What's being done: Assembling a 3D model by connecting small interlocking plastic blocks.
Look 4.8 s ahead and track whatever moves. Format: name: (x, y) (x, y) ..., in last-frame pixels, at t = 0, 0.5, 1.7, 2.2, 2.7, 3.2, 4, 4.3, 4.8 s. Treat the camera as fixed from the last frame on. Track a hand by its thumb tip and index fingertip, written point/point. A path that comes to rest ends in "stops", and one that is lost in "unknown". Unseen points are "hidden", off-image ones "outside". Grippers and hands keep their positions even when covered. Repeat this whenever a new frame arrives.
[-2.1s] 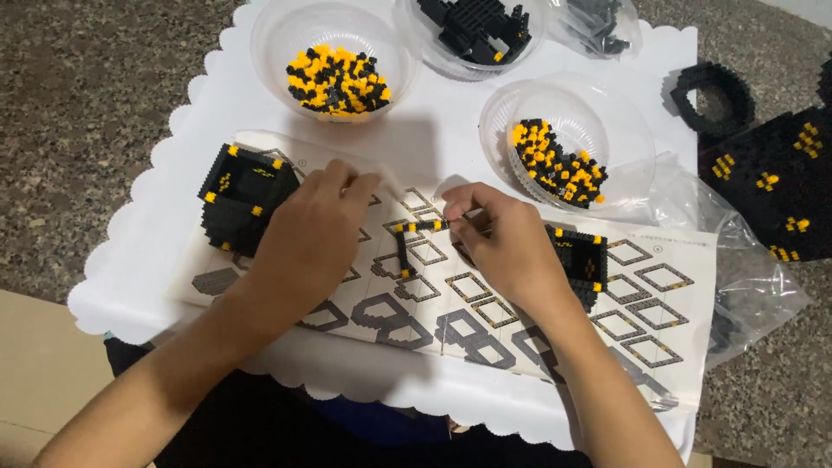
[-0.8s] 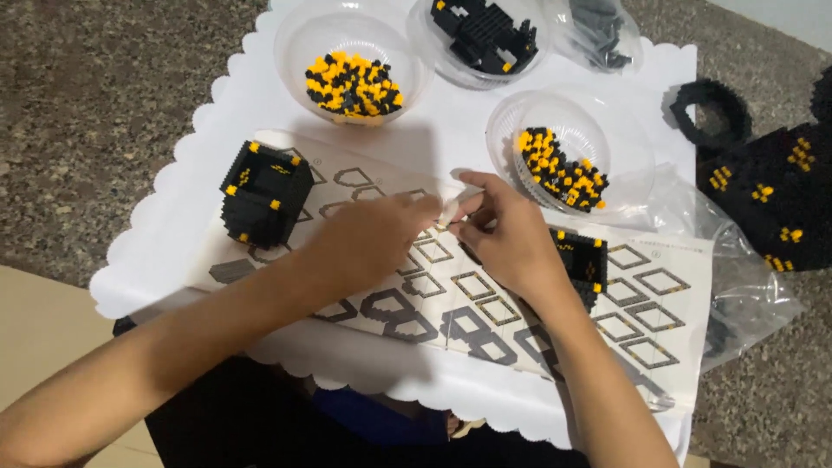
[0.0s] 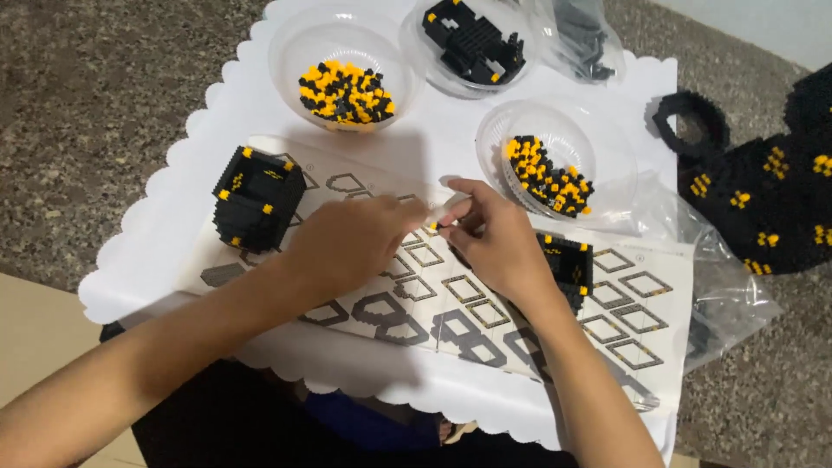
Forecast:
L-shaped black and yellow block strip: (433, 226) (422, 222) (413, 217) (413, 219) (432, 227) (406, 215) (422, 172) (424, 173) (440, 163)
left hand: (416, 218)/(424, 216) (402, 216)/(409, 209) (387, 218)/(390, 218) (397, 212)/(402, 211) (419, 213)/(427, 216) (373, 190)/(384, 182) (451, 172)/(458, 159) (454, 175)/(461, 161) (458, 180)/(465, 152)
right hand: (450, 233)/(450, 187) (451, 232)/(447, 189) (450, 233)/(446, 192) (449, 234)/(445, 192) (451, 232)/(447, 188) (447, 235)/(452, 186) (482, 191)/(495, 146) (481, 188)/(493, 150) (490, 183)/(500, 150)

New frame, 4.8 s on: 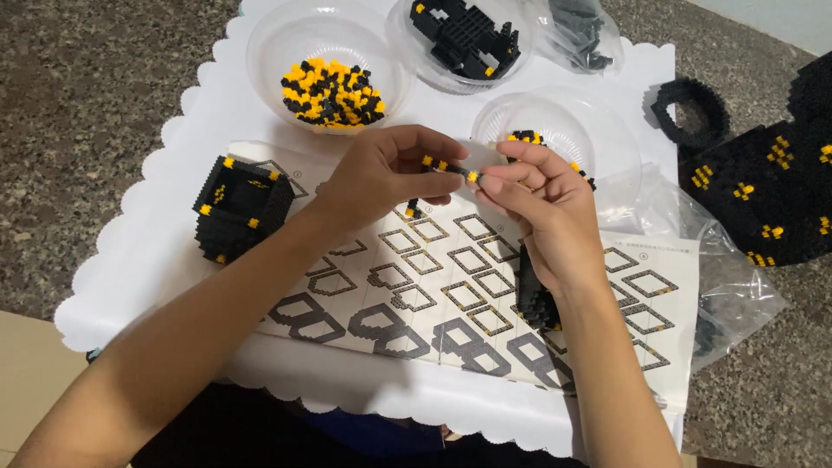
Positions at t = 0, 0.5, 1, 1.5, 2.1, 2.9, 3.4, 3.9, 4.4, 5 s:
L-shaped black and yellow block strip: (437, 166) (437, 160) (431, 150) (427, 144) (421, 138) (414, 154) (416, 154) (422, 162) (419, 162) (426, 169)
left hand: (457, 185)/(464, 155) (455, 179)/(458, 157) (451, 166)/(452, 144) (446, 154)/(444, 138) (443, 146)/(443, 132) (446, 160)/(440, 157) (444, 162)/(453, 154) (453, 175)/(458, 163) (450, 177)/(456, 164) (459, 185)/(463, 170)
right hand: (491, 185)/(500, 150) (493, 181)/(499, 153) (551, 159)/(561, 131) (582, 179)/(571, 149) (574, 178)/(565, 161) (570, 160)/(567, 151) (485, 195)/(477, 180) (485, 189)/(483, 173) stops

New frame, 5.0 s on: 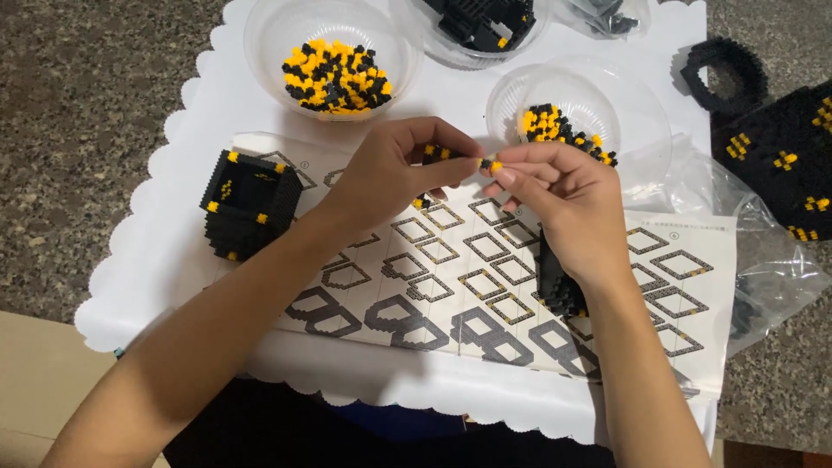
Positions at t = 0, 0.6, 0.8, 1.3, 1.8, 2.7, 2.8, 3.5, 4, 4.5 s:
L-shaped black and yellow block strip: (438, 153) (439, 152) (438, 152) (439, 153) (441, 154) (438, 193) (439, 196) (416, 213) (418, 212) (456, 216)
tiny yellow block: (497, 166) (493, 168) (493, 167) (493, 166) (491, 169) (461, 196) (459, 200) (456, 220) (457, 215) hidden
left hand: (475, 168)/(479, 152) (474, 170)/(478, 155) (470, 169)/(474, 155) (470, 169)/(475, 154) (468, 170)/(474, 156) (445, 193)/(442, 187) (448, 200)/(437, 194) (406, 174)/(416, 145) (407, 179)/(402, 140) (446, 209)/(452, 195)
right hand: (501, 174)/(500, 154) (500, 176)/(504, 143) (498, 176)/(504, 142) (501, 177)/(503, 139) (498, 179)/(499, 140) (481, 206)/(473, 167) (482, 212)/(469, 173) (473, 227)/(452, 194) (476, 224)/(457, 186) (478, 222)/(459, 190)

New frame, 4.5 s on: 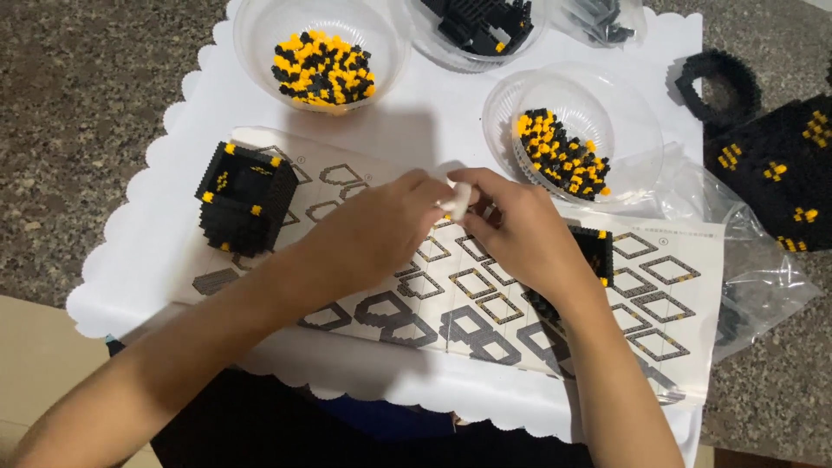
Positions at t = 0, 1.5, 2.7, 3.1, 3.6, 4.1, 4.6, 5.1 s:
L-shaped black and yellow block strip: (449, 216) (423, 220) (389, 216) (395, 214) (403, 203) (486, 123) (466, 145) (463, 138)
tiny yellow block: hidden hidden (427, 223) (427, 222) (438, 208) (524, 152) (507, 157) (499, 146)
left hand: (438, 208)/(444, 195) (409, 204)/(406, 205) (361, 217)/(372, 199) (350, 262)/(357, 256) (352, 209)/(359, 192) (474, 136)/(470, 118) (466, 150)/(467, 135) (458, 138)/(458, 125)
right hand: (469, 223)/(452, 190) (445, 228)/(440, 174) (445, 229)/(433, 182) (442, 228)/(432, 184) (459, 215)/(451, 165) (529, 161)/(553, 122) (515, 168)/(538, 124) (623, 126)/(648, 95)

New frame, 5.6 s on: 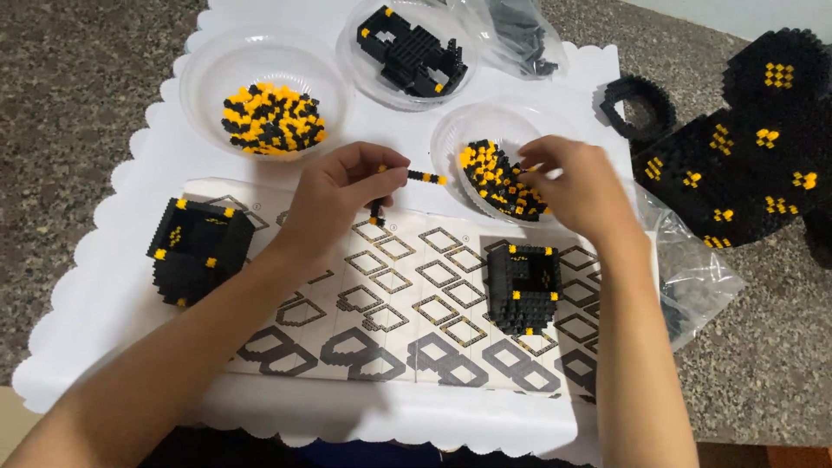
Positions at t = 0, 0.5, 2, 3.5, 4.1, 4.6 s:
L-shaped black and yellow block strip: (408, 174) (407, 177) (388, 171) (385, 191) stops
tiny yellow block: (441, 179) (440, 182) (434, 175) (423, 180) stops
left hand: (403, 176)/(404, 166) (403, 174)/(402, 166) (397, 177)/(406, 161) (412, 194)/(422, 168) (412, 193)/(419, 173) (412, 195)/(420, 175)
right hand: (528, 177)/(522, 153) (515, 182)/(511, 169) (435, 199)/(442, 192) (438, 200)/(442, 188) (434, 199)/(447, 173) (433, 198)/(449, 175)

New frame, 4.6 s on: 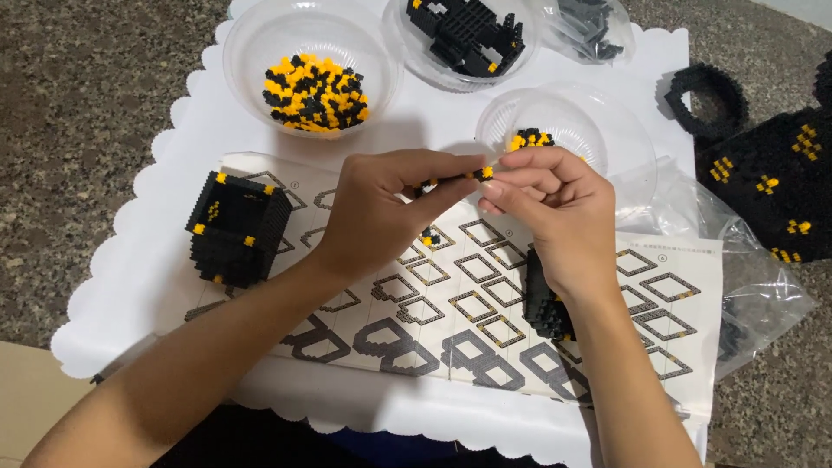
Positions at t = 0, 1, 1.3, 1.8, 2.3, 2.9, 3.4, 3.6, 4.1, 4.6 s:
L-shaped black and yellow block strip: (438, 182) (432, 186) (428, 187) (424, 189) (420, 197) (418, 198) (417, 199) (418, 202) (420, 202) (427, 226)
left hand: (468, 183)/(480, 161) (464, 184)/(481, 158) (464, 181)/(481, 157) (464, 180)/(481, 158) (468, 181)/(488, 165) (464, 180)/(478, 172) (464, 180)/(475, 177) (465, 180)/(477, 180) (469, 184)/(481, 182) (470, 188)/(476, 174)

